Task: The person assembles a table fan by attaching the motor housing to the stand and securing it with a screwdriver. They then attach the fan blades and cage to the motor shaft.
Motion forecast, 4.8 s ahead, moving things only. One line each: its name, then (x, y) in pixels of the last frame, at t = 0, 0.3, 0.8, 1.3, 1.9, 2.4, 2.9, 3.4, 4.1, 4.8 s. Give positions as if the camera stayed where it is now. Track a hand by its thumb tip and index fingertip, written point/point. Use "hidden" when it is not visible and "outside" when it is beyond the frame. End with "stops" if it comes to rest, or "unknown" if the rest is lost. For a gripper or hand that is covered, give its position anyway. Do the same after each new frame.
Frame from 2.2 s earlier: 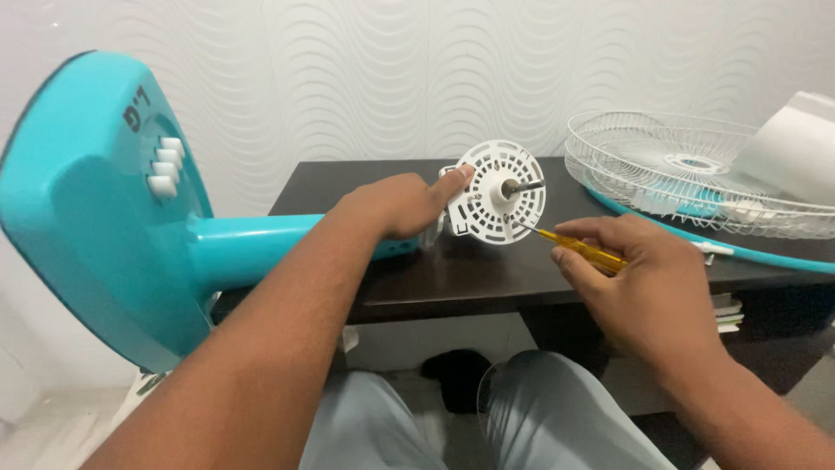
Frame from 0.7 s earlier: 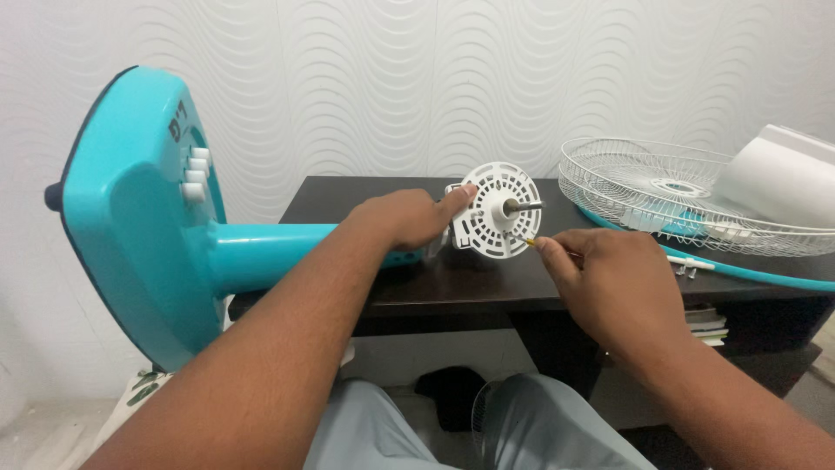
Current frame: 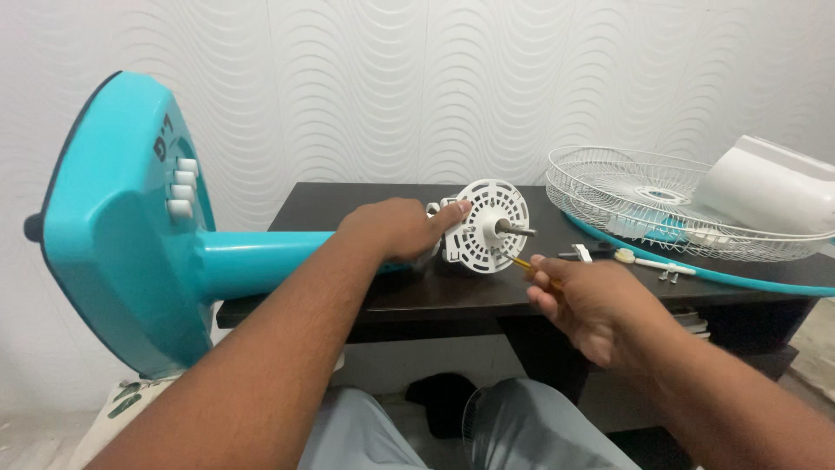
teal table fan stand with motor: (254, 261) (254, 261) (258, 260) (253, 262) (233, 275) (239, 273) (238, 275) (235, 270) (242, 269) (243, 267)
yellow-handled screwdriver: (527, 266) (534, 271) (525, 289) (518, 281) (513, 293) (525, 296) (504, 286) (508, 283) (514, 279) (511, 274)
left hand: (466, 204)/(415, 255) (469, 204)/(420, 236) (479, 214)/(421, 236) (482, 234)/(418, 251) (474, 239)/(412, 253) (474, 241)/(411, 263) (477, 236)/(418, 254) stops
right hand: (533, 252)/(530, 276) (529, 277)/(541, 277) (520, 271)/(509, 291) (520, 292)/(531, 301) (515, 302)/(527, 299) (523, 278)/(517, 291) (506, 300)/(516, 303) (514, 302)/(527, 302) (530, 282)/(533, 296) (524, 274)/(527, 286)

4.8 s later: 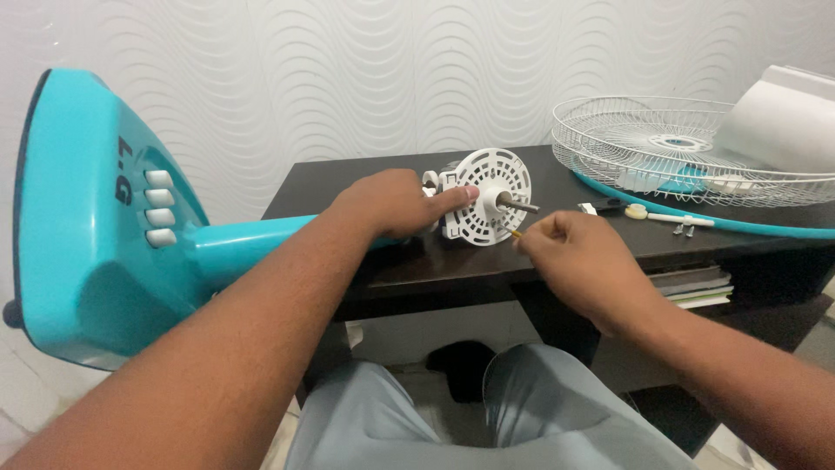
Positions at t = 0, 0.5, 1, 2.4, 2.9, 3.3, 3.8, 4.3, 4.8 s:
yellow-handled screwdriver: (517, 235) (527, 236) (524, 231) (519, 238) (520, 236) (522, 240) (516, 240) (512, 234) (527, 248)
right hand: (530, 234)/(534, 246) (540, 229)/(519, 242) (531, 247)/(531, 228) (532, 227)/(526, 250) (532, 251)/(537, 241) (539, 228)/(521, 247) (532, 225)/(527, 241) (529, 251)/(533, 240) (532, 239)/(518, 251)

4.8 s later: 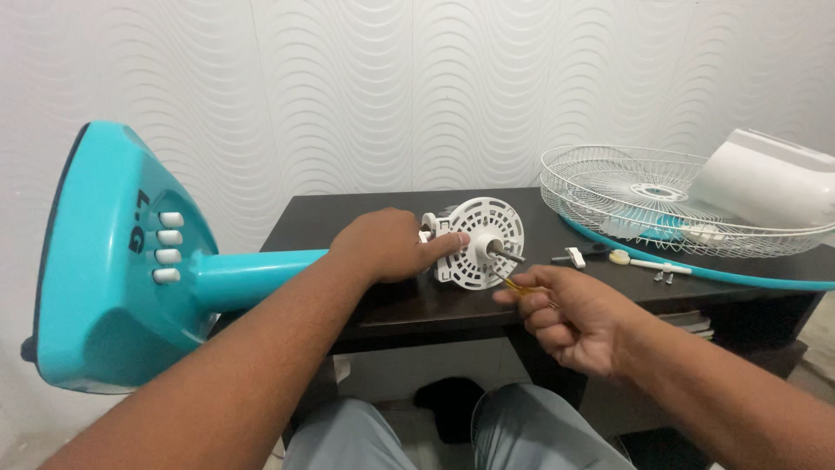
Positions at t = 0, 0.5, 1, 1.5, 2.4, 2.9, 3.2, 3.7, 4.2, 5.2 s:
teal table fan stand with motor: (245, 279) (243, 279) (243, 279) (237, 284) (243, 270) (245, 264) (256, 252) (262, 249) (274, 232) (334, 162)
yellow-handled screwdriver: (517, 287) (506, 279) (513, 283) (498, 282) (519, 288) (546, 217) (524, 245) (530, 245) (527, 247) (533, 256)
left hand: (470, 240)/(418, 250) (468, 241)/(414, 251) (467, 240)/(412, 254) (463, 238)/(409, 257) (459, 238)/(403, 257) (451, 242)/(397, 247) (442, 244)/(396, 245) (374, 285)/(348, 238) (351, 264)/(350, 229) (397, 198)/(411, 165)
right hand: (521, 278)/(508, 290) (520, 269)/(514, 282) (532, 281)/(535, 283) (504, 287)/(511, 285) (531, 279)/(515, 292) (535, 228)/(542, 238) (492, 251)/(502, 231) (495, 250)/(501, 250) (498, 271)/(506, 259) (507, 287)/(523, 281)

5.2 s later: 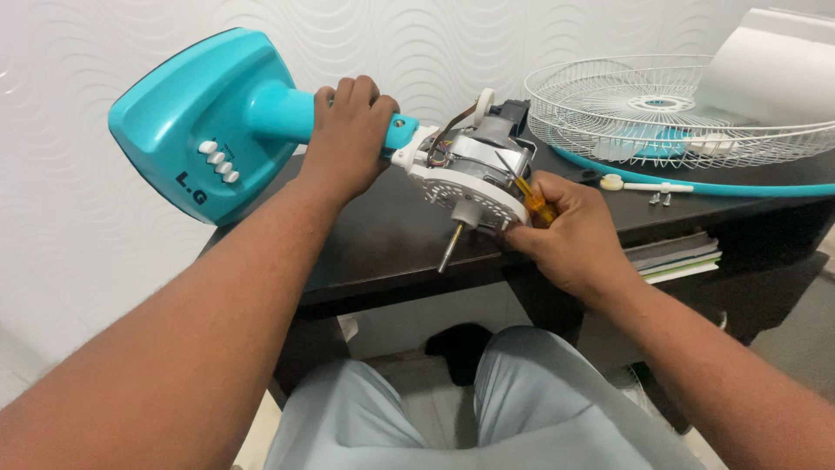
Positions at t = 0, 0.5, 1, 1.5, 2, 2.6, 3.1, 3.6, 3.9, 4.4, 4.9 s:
teal table fan stand with motor: (307, 117) (355, 96) (307, 121) (296, 130) (295, 132) (293, 133) (291, 133) (297, 132) (297, 133) (293, 132) (291, 138)
yellow-handled screwdriver: (527, 192) (479, 261) (428, 293) (567, 240) (492, 196) (487, 193) (499, 211) stops
white plastic motor cover: (770, 68) (770, 68) (770, 68) (770, 68) (770, 68) (770, 68) (770, 68) (770, 68) (834, 56) hidden (635, 61)
left hand: (383, 152)/(393, 114) (385, 143)/(319, 68) (318, 138)/(400, 149) (334, 136)/(400, 147) stops
right hand: (504, 230)/(520, 221) (485, 265)/(507, 258) (451, 292)/(465, 278) (520, 252)/(541, 232) (495, 202)/(503, 186) (490, 200)/(506, 191) (608, 147)/(608, 146) unknown

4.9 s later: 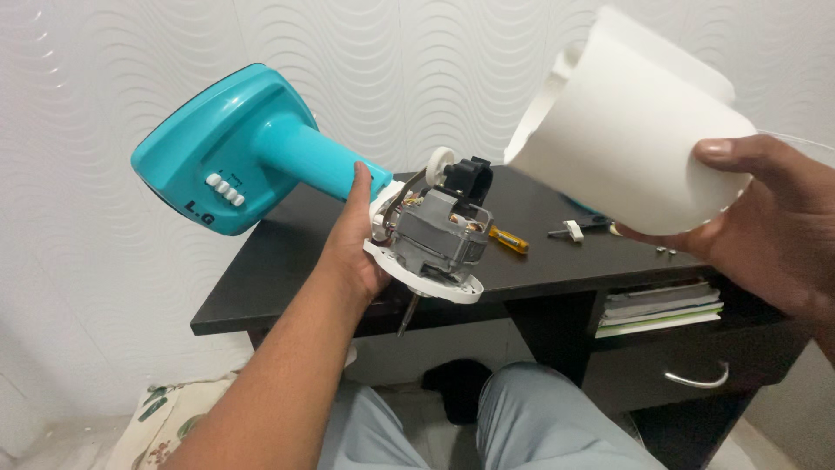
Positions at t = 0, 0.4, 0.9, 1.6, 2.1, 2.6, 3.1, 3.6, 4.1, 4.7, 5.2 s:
teal table fan stand with motor: (320, 161) (315, 164) (315, 161) (313, 162) (312, 160) (315, 160) (319, 158) (304, 172) (288, 179) (276, 218) (254, 232)
white plastic motor cover: (629, 128) (556, 129) (467, 188) (452, 202) (451, 200) (446, 203) (436, 211) (445, 197) (454, 165) (447, 177) (443, 178)
left hand: (356, 163)/(415, 181) (354, 166)/(416, 185) (354, 166)/(412, 190) (350, 166)/(411, 186) (351, 167)/(406, 187) (352, 168)/(405, 186) (353, 168)/(413, 182) (350, 170)/(408, 181) (344, 166)/(378, 180) (354, 183)/(387, 203) (360, 210)/(330, 231)
right hand: (682, 154)/(663, 133) (592, 74)/(637, 64) (472, 121)/(508, 119) (454, 154)/(479, 131) (450, 162)/(467, 119) (446, 152)/(467, 127) (433, 160)/(487, 134) (443, 303)/(533, 166) (472, 221)/(497, 180) (459, 227)/(455, 214) (467, 220)/(458, 234)

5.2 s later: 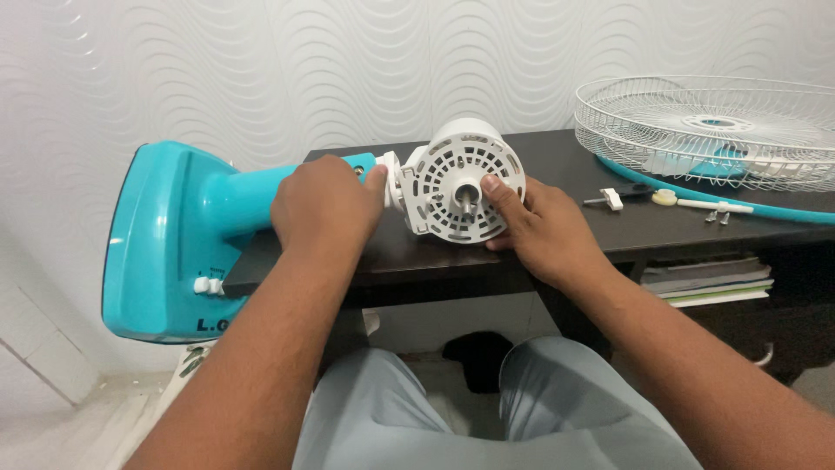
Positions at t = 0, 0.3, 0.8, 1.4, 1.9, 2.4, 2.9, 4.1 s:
teal table fan stand with motor: (274, 196) (280, 192) (256, 201) (253, 194) (261, 198) (260, 202) (262, 202) (307, 223)
white plastic motor cover: (466, 136) (465, 132) (461, 155) (456, 144) (460, 145) (458, 145) (458, 148) (464, 190)
left hand: (379, 172)/(350, 195) (417, 236)/(405, 147) (420, 261)/(430, 171) (416, 260)/(411, 154) (423, 252)/(420, 147) (430, 252)/(410, 153) (431, 249)/(416, 173) (452, 152)/(403, 167)
right hand: (491, 178)/(482, 195) (495, 177)/(485, 198) (476, 253)/(480, 200) (495, 174)/(505, 127) (476, 192)/(473, 128) (473, 194)/(481, 123) (476, 193)/(477, 128) (506, 124)/(490, 122)

